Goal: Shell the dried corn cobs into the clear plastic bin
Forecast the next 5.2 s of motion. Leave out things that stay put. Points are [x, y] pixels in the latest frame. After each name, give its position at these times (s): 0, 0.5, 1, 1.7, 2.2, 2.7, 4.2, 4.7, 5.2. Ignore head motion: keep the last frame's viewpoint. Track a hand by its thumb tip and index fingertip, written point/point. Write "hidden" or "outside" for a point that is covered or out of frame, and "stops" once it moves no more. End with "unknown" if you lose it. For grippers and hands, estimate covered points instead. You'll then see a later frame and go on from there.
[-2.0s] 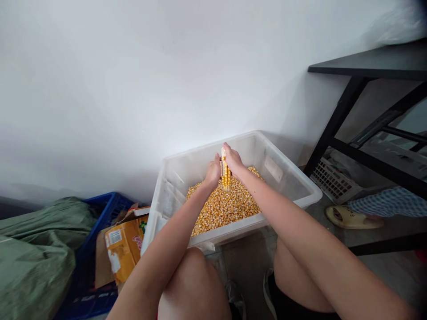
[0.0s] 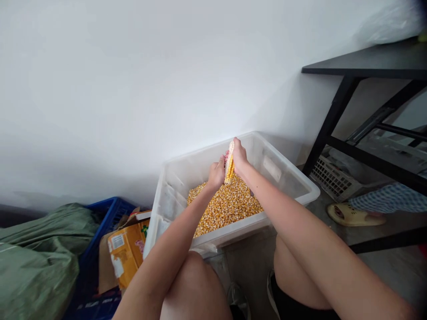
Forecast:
partly shelled corn cob with pale core: [230, 164] [238, 158] [241, 158] [229, 158] [214, 161] [216, 162] [217, 155] [225, 161] [229, 163]
right hand: [236, 138]/[231, 147] [248, 138]/[242, 145] [251, 139]/[245, 146] [235, 139]/[232, 146] [237, 144]/[240, 142] [235, 148]/[238, 142] [219, 146]/[219, 159] [230, 144]/[224, 153] [229, 150]/[229, 155]

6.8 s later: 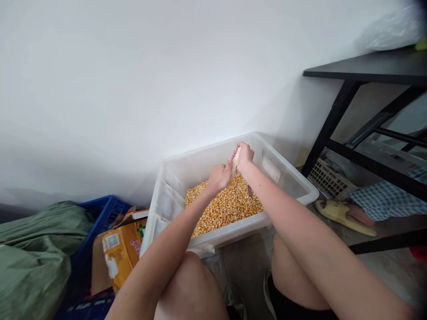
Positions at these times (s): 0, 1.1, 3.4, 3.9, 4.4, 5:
partly shelled corn cob with pale core: [236, 162] [235, 162] [237, 168] [241, 169] [242, 168] [245, 167]
left hand: [232, 159]/[230, 178] [234, 161]/[232, 179] [241, 175]/[235, 182] [239, 175]/[238, 186] [241, 175]/[236, 185] [248, 177]/[240, 183]

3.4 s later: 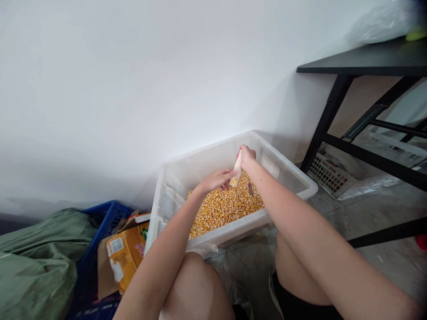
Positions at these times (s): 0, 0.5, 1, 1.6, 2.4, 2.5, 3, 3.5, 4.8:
partly shelled corn cob with pale core: [237, 167] [240, 168] [241, 167] [244, 165] [242, 162] [243, 162] [243, 163] [241, 157] [207, 154]
left hand: [240, 174]/[236, 181] [239, 173]/[238, 185] [241, 174]/[236, 184] [248, 175]/[240, 182] [240, 168]/[237, 177] [239, 167]/[235, 174] [237, 168]/[236, 170] [239, 167]/[238, 167] [197, 150]/[196, 148]
right hand: [240, 148]/[240, 150] [242, 147]/[241, 149] [245, 146]/[243, 148] [250, 146]/[247, 150] [256, 146]/[251, 149] [256, 147]/[251, 149] [254, 148]/[251, 150] [249, 136]/[243, 138] [219, 148]/[219, 149]

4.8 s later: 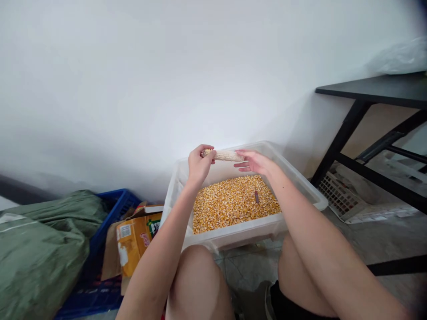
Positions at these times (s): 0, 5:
right hand: [235, 152]/[234, 153] [164, 307]/[155, 291]

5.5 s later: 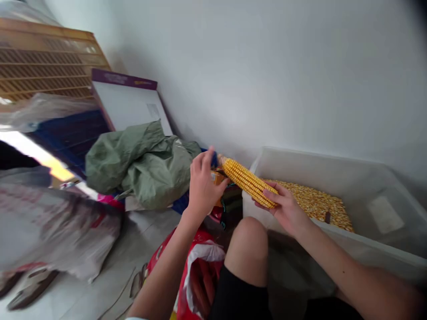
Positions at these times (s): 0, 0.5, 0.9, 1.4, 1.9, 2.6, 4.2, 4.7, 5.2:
full yellow dried corn cob: [248, 182] [300, 159] [309, 158] [319, 155] [335, 161] [328, 165] [328, 176] [286, 162] [242, 170]
left hand: [227, 178]/[217, 153] [245, 258]/[249, 253] unknown
right hand: [264, 192]/[264, 185] [310, 175]/[316, 168] [319, 171]/[322, 164] [326, 173]/[318, 163] [327, 178]/[335, 159] [352, 152]/[346, 151] [351, 168]/[346, 171] [356, 167]/[350, 167] unknown

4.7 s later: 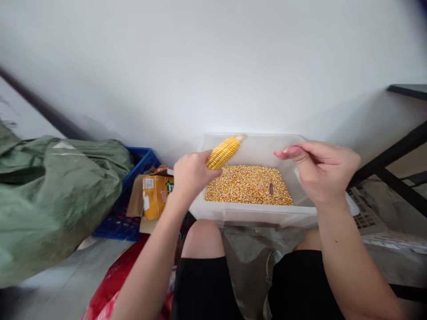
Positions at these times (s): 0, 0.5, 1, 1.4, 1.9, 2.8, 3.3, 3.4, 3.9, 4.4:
full yellow dried corn cob: [222, 154] [159, 181] [235, 155] [237, 152] [230, 147] [204, 137] [252, 150] [255, 156] [259, 162] [258, 164]
left hand: [218, 169]/[213, 156] [173, 186]/[169, 178] [239, 161]/[241, 159] [240, 151]/[245, 150] [232, 145]/[236, 145] [208, 134]/[210, 133] [246, 164]/[248, 146] [247, 167]/[252, 150] [244, 168]/[256, 154] [242, 165]/[257, 157]

